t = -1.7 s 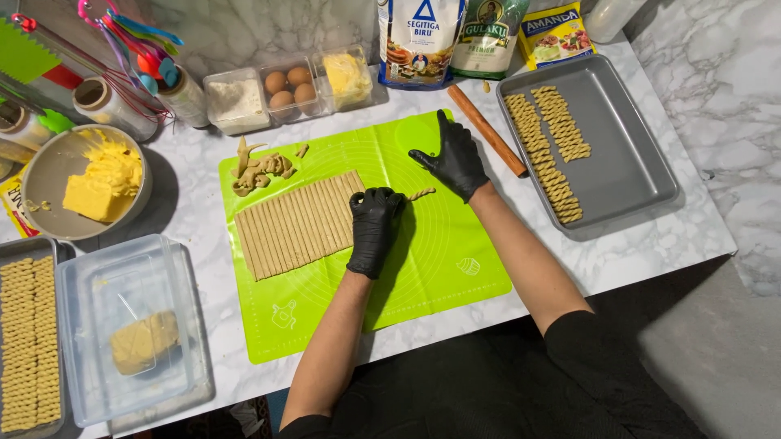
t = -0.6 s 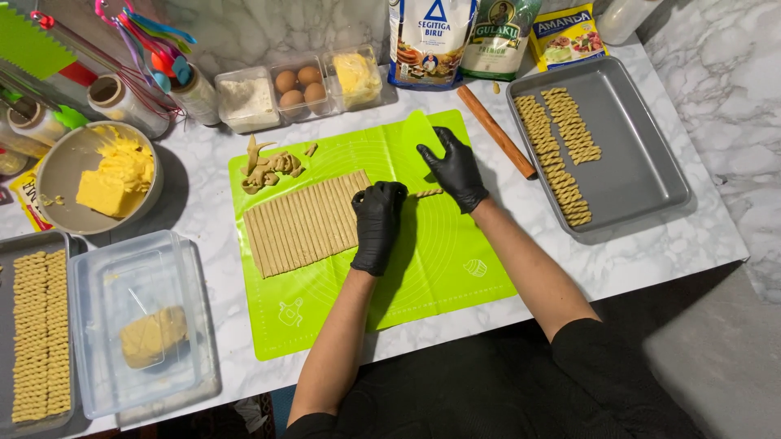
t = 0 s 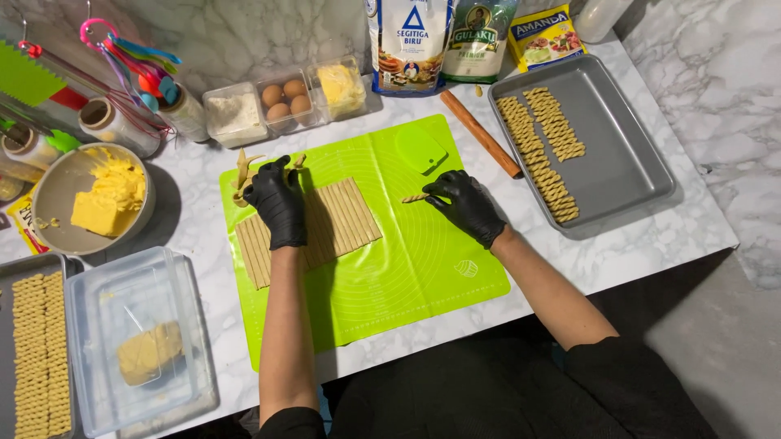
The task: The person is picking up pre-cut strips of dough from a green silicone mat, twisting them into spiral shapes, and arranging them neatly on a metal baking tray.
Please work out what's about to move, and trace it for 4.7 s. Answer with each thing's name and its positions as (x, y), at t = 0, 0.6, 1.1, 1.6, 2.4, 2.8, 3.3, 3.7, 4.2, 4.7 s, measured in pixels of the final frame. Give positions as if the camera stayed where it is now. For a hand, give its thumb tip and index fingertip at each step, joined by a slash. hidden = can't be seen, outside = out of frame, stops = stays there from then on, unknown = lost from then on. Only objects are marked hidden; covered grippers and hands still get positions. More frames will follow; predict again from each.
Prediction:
twisted dough piece: (416, 198) (544, 149) (568, 161) (572, 163) stops
long thin dough strip: (367, 207) (367, 207) (367, 207) (367, 207) (367, 211) (405, 208) (413, 203) (415, 202) stops
left hand: (292, 172)/(288, 158) (368, 199)/(359, 174) (370, 200)/(355, 173) (359, 198)/(347, 173) (389, 197)/(387, 187) (380, 205)/(380, 199) (391, 213)/(386, 196) (432, 224)/(409, 196) (396, 216)/(391, 194) (386, 212)/(382, 209)
right hand: (428, 198)/(426, 189) (546, 151)/(549, 135) (579, 151)/(582, 142) (577, 158)/(577, 153) (407, 225)/(403, 194) (421, 213)/(417, 198) (430, 202)/(432, 194) (426, 220)/(416, 189) (442, 206)/(438, 193) (448, 193)/(444, 186)

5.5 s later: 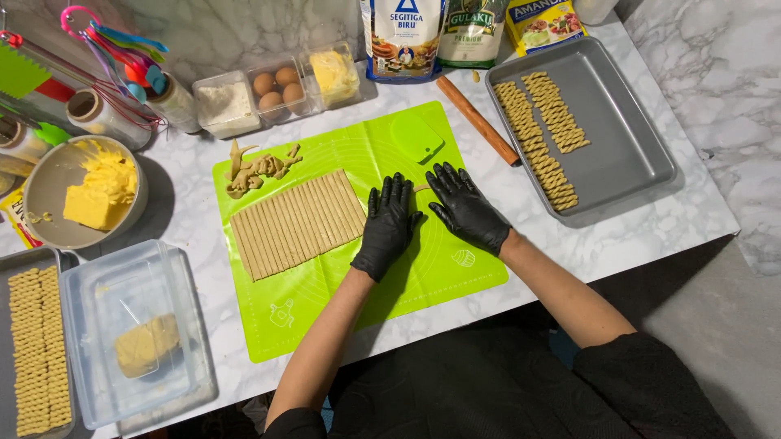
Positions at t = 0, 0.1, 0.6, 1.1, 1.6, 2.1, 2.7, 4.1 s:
long thin dough strip: (421, 188) (422, 201) (420, 198) (411, 191) (412, 194) (410, 194) (410, 201) (401, 194)
left hand: (422, 214)/(409, 182) (421, 223)/(409, 191) (424, 218)/(406, 185) (414, 211)/(397, 179) (409, 213)/(395, 182) (413, 218)/(399, 187) (415, 230)/(401, 198) (406, 226)/(395, 195)
right hand: (430, 204)/(423, 175) (431, 215)/(425, 190) (428, 219)/(429, 182) (415, 213)/(414, 178) (416, 216)/(416, 178) (412, 216)/(409, 182) (412, 228)/(413, 195) (404, 222)/(400, 189)

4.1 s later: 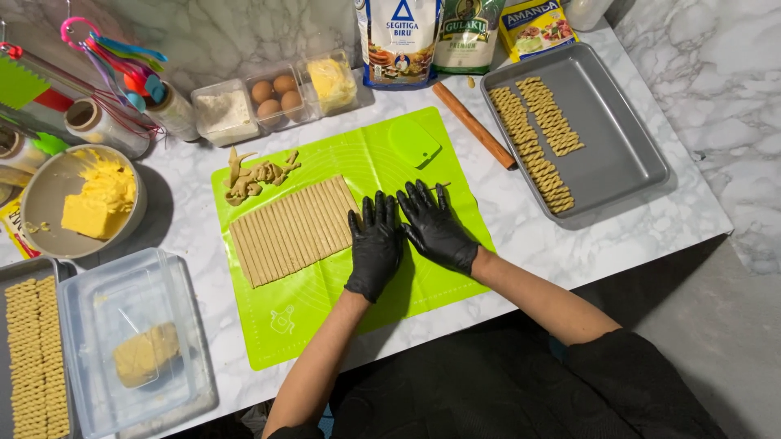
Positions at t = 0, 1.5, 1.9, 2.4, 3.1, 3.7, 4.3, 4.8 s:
long thin dough strip: (399, 199) (408, 195) (401, 202) (410, 202) (412, 196) (414, 199) (415, 192) (414, 199)
left hand: (404, 230)/(393, 200) (412, 228)/(389, 195) (407, 236)/(390, 203) (376, 205)/(382, 188) (373, 208)/(379, 191) (385, 221)/(381, 205) (381, 219)/(384, 206) (369, 204)/(375, 193)
right hand: (402, 226)/(398, 194) (422, 217)/(421, 184) (410, 230)/(404, 202) (442, 211)/(435, 203) (452, 207)/(445, 200) (455, 208)/(442, 194) (451, 196)/(438, 178) (451, 192)/(448, 184)

